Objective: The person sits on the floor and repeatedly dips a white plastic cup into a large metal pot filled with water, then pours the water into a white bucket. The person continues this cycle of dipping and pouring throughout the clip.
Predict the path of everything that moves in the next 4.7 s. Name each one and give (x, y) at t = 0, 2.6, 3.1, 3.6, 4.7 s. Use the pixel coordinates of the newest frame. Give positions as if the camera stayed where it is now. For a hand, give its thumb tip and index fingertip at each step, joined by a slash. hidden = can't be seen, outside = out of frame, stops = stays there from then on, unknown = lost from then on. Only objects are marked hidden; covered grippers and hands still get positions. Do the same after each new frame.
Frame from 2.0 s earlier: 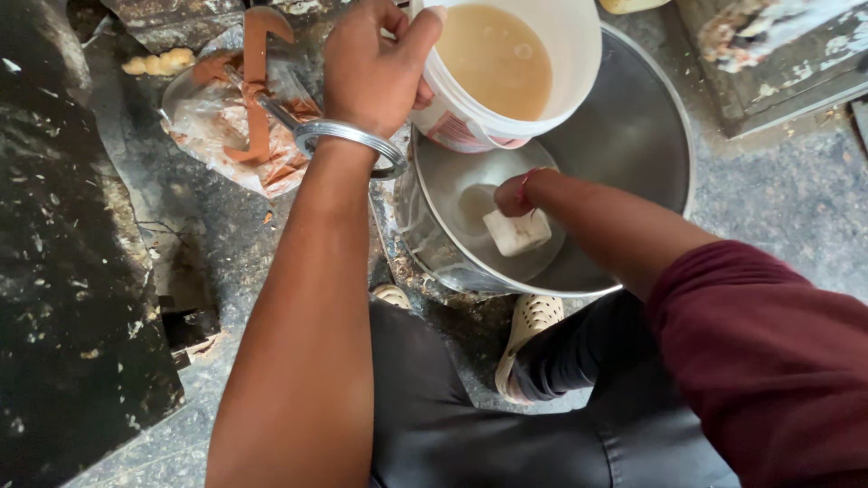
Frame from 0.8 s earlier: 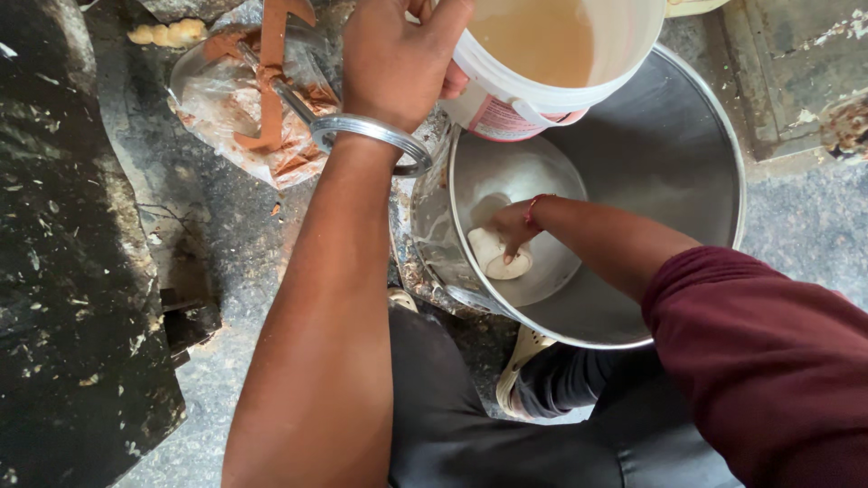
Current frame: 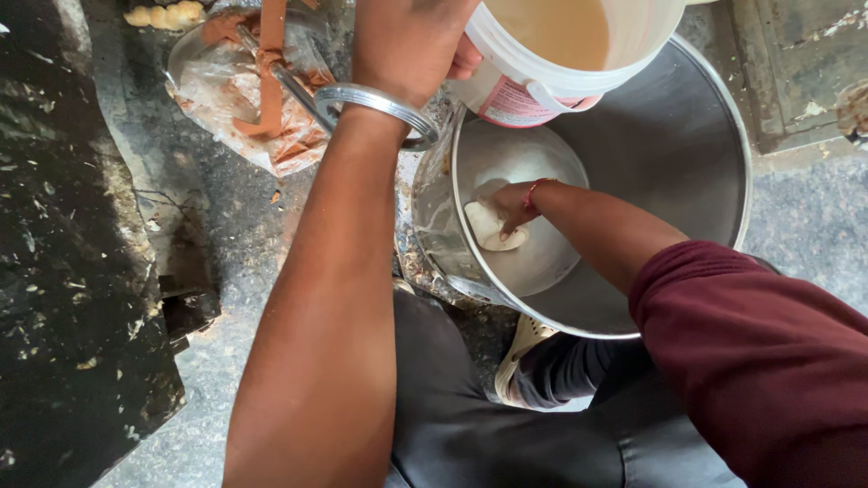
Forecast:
white plastic cup: (494, 225) hidden hidden hidden (599, 227)
white plastic bucket with red label: (563, 41) outside outside outside outside
left hand: outside/(473, 24) outside outside outside outside

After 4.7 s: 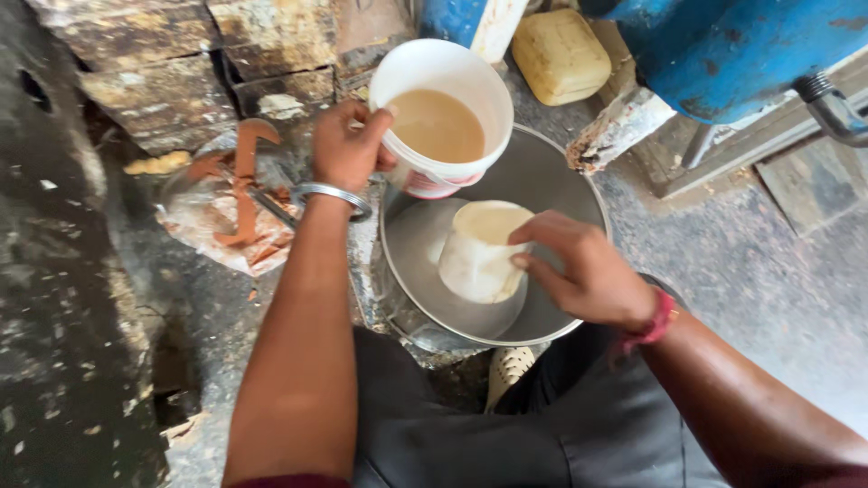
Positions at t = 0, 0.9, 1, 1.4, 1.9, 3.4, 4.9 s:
white plastic cup: (484, 252) (474, 43) (482, 57) (477, 254) (482, 295) (430, 229) (473, 52)
white plastic bucket with red label: (439, 117) (412, 132) (411, 132) (434, 134) (439, 144) (453, 149) (424, 134)
left hand: (393, 104)/(380, 123) (371, 110)/(365, 129) (370, 107)/(364, 127) (370, 109)/(363, 130) (387, 105)/(381, 130) (403, 116)/(406, 149) (389, 117)/(376, 132)
right hand: (518, 259)/(514, 240) (517, 76)/(477, 44) (520, 75)/(479, 38) (472, 298)/(512, 230) (462, 286)/(472, 282) (446, 250)/(429, 203) (513, 98)/(479, 69)

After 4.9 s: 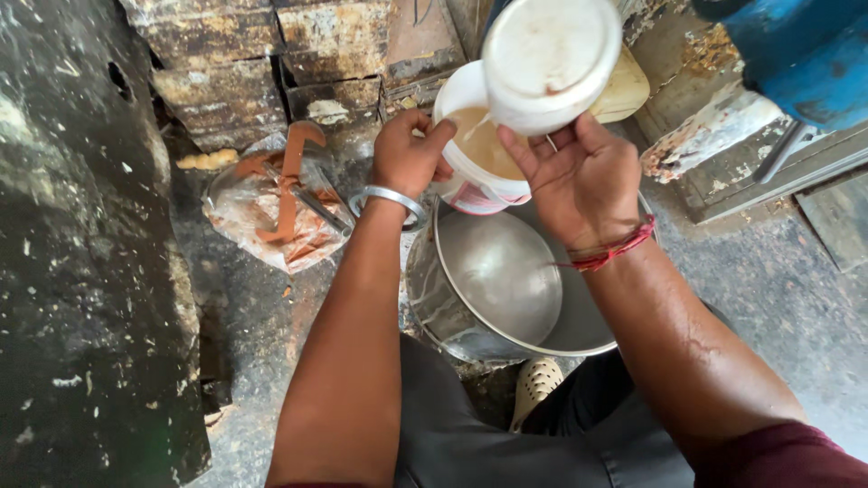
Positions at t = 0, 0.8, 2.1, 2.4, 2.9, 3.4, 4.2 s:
white plastic cup: (549, 62) (544, 287) (491, 323) (480, 297) (469, 249) (492, 235) (572, 119)
white plastic bucket with red label: (484, 141) (503, 149) (511, 154) (515, 157) (515, 157) (500, 140) (479, 140)
left hand: (452, 123)/(437, 137) (463, 131)/(442, 145) (463, 122)/(446, 150) (464, 125)/(457, 150) (466, 125)/(446, 152) (452, 118)/(439, 138) (442, 130)/(427, 149)
right hand: (586, 108)/(552, 79) (518, 259)/(531, 265) (500, 332)/(477, 314) (487, 313)/(468, 292) (471, 261)/(460, 229) (518, 260)/(506, 211) (566, 150)/(585, 88)

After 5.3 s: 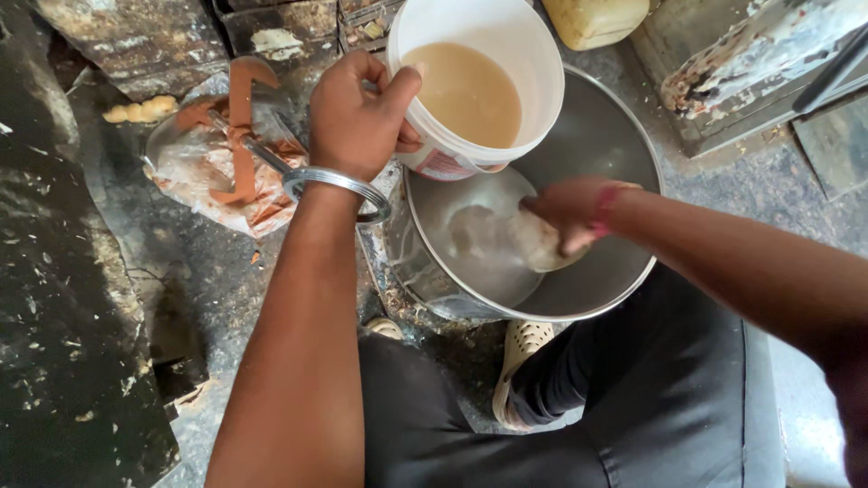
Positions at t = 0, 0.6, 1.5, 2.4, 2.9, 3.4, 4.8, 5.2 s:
white plastic cup: (545, 241) (478, 276) (475, 274) (473, 283) (484, 291) (473, 285) (457, 254) (444, 220)
white plastic bucket with red label: (473, 81) (464, 69) (474, 80) (484, 94) (489, 90) (489, 85) (480, 64) (490, 69)
left hand: (414, 70)/(392, 93) (391, 52)/(382, 80) (411, 49)/(390, 78) (420, 61)/(397, 95) (424, 53)/(411, 82) (423, 51)/(400, 86) (407, 36)/(395, 68) (416, 35)/(403, 72)
right hand: (571, 260)/(525, 213) (490, 286)/(480, 269) (480, 280)/(468, 262) (443, 275)/(431, 284) (442, 282)/(448, 290) (440, 266)/(453, 267) (449, 241)/(449, 241) (439, 204)/(441, 206)

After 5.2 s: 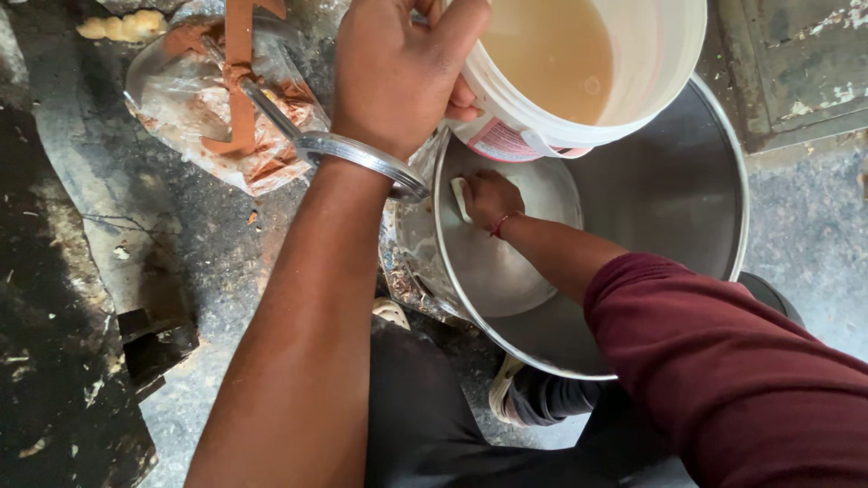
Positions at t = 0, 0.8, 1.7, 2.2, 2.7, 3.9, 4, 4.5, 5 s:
white plastic cup: (465, 199) (467, 192) (504, 264) (481, 172) (528, 196) outside (815, 219) (572, 263) (512, 271)
white plastic bucket with red label: (575, 65) (578, 54) (580, 63) (584, 70) (568, 57) (511, 105) (491, 101) (519, 119) (548, 140)
left hand: (478, 1)/(450, 50) outside/(454, 44) outside/(489, 60) (501, 0)/(489, 38) outside/(458, 36) (426, 66)/(402, 91) (418, 68)/(397, 91) (427, 69)/(400, 95) (441, 86)/(446, 120)
right hand: (462, 182)/(464, 182) (456, 185)/(465, 162) (508, 283)/(482, 242) (496, 200)/(487, 144) (567, 231)/(544, 162) outside/(840, 76) (831, 401)/outside (602, 304)/(565, 212) (522, 285)/(497, 256)

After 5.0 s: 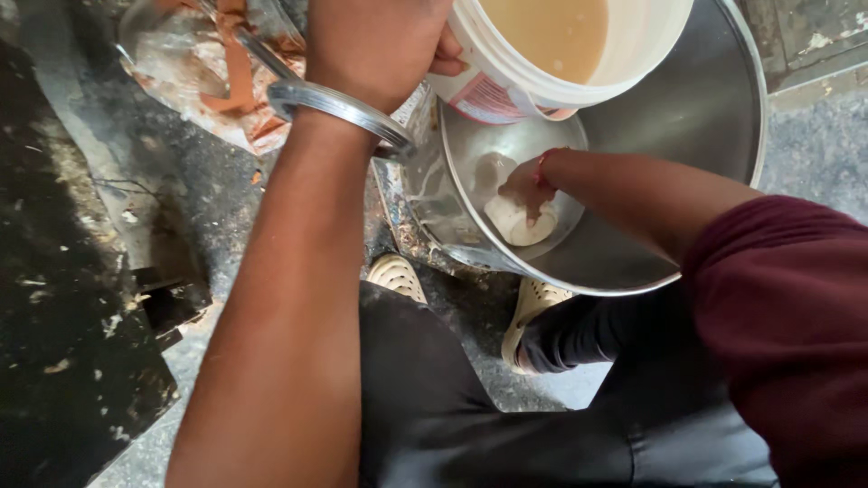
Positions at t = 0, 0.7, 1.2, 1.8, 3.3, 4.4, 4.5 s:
white plastic cup: (521, 218) (487, 119) (573, 167) outside (498, 216) (587, 151) (605, 189)
white plastic bucket with red label: (560, 41) (571, 21) outside outside (542, 6) outside outside
left hand: outside/(454, 28) outside/(461, 2) outside outside outside outside outside
right hand: (532, 230)/(505, 205) (505, 133)/(496, 102) (612, 212)/(606, 161) outside (515, 235)/(484, 194) (628, 191)/(616, 181) (666, 216)/(653, 204)

